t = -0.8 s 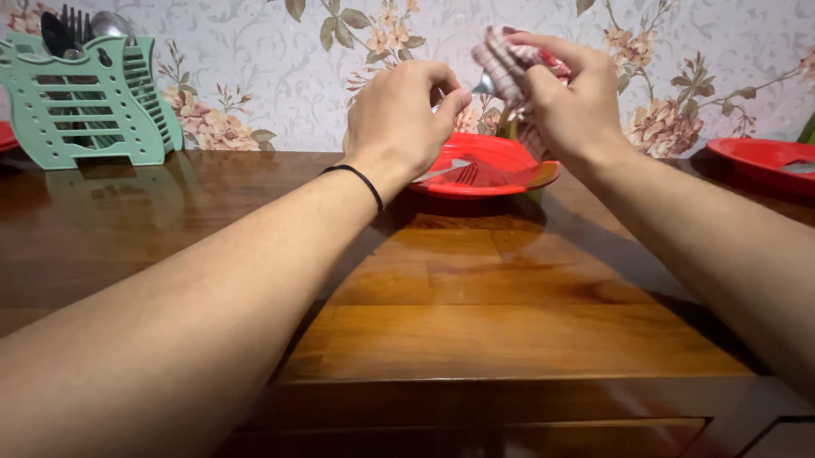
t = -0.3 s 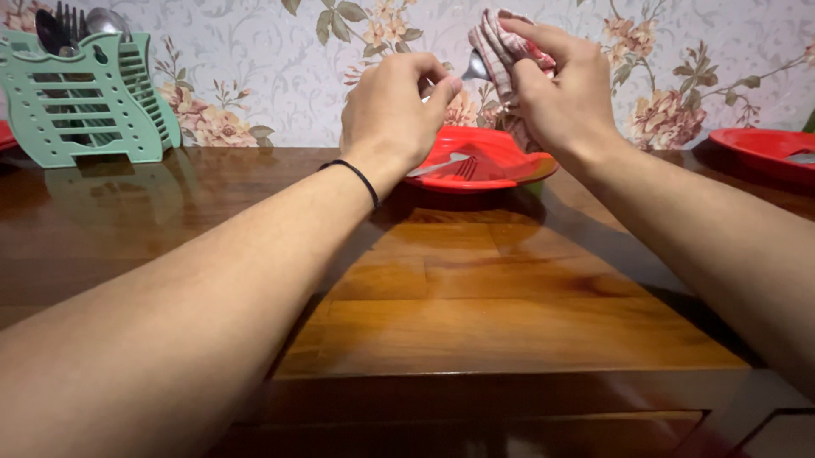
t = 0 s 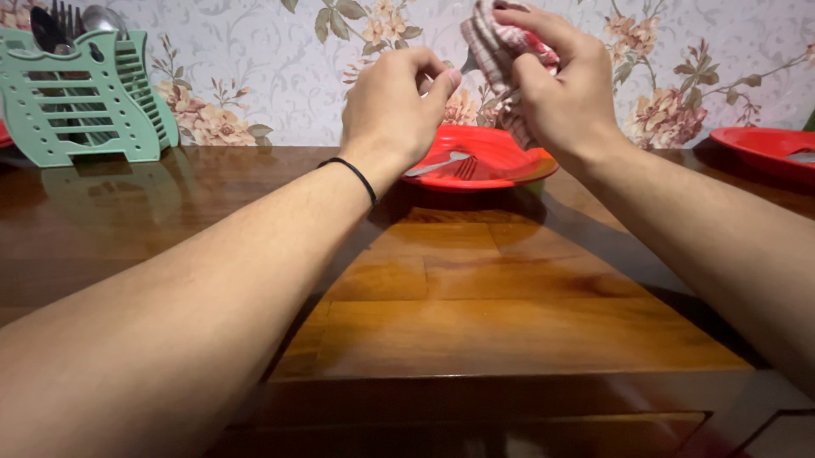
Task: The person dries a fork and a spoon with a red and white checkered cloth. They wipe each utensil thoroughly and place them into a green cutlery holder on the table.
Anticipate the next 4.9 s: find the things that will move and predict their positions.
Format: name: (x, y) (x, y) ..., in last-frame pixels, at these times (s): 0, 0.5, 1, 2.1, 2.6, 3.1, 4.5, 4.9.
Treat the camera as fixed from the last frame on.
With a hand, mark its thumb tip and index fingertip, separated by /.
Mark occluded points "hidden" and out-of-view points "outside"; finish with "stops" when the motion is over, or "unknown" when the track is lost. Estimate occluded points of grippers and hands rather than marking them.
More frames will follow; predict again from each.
metal spoon: (461, 70) (391, 31) (394, 25) (400, 13) (386, 12) (371, 11) (438, 50) (444, 61)
red and white checkered cloth: (504, 61) (481, 65) (469, 80) (457, 98) (446, 86) (444, 87) (503, 25) (482, 64)
left hand: (452, 77)/(440, 86) (448, 30)/(431, 60) (426, 26)/(420, 31) (436, 60)/(408, 17) (445, 41)/(406, 14) (429, 21)/(396, 19) (435, 69)/(445, 80) (435, 68)/(446, 96)
right hand: (532, 62)/(503, 20) (489, 93)/outside (525, 6)/(467, 58) (494, 43)/(489, 57) (471, 30)/(445, 57) (460, 71)/(451, 50) (526, 54)/outside (516, 102)/(468, 39)

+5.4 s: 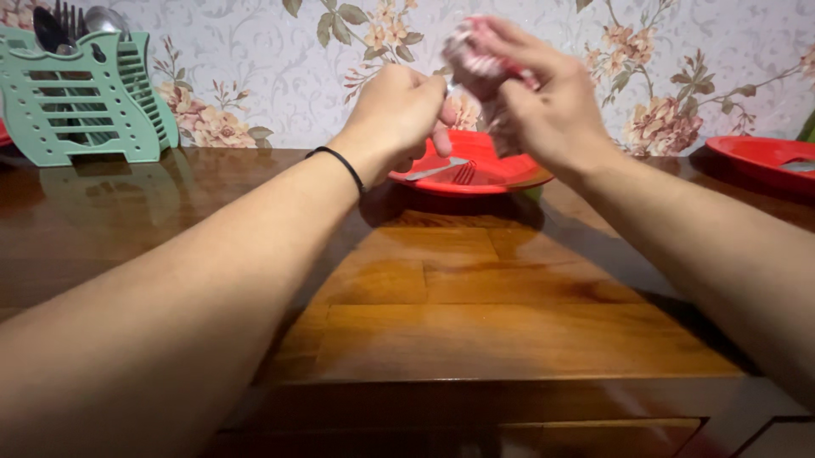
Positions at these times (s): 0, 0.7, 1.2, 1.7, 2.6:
metal spoon: (448, 84) (447, 73) (446, 65) (456, 79) (458, 66)
red and white checkered cloth: (483, 70) (468, 71) (500, 56) (500, 61) (506, 72)
left hand: (438, 82)/(448, 118) (441, 87)/(444, 121) (436, 80)/(440, 113) (445, 88)/(440, 107) (444, 84)/(458, 94)
right hand: (517, 90)/(479, 41) (499, 98)/(473, 19) (520, 73)/(497, 14) (520, 87)/outside (521, 76)/(497, 19)

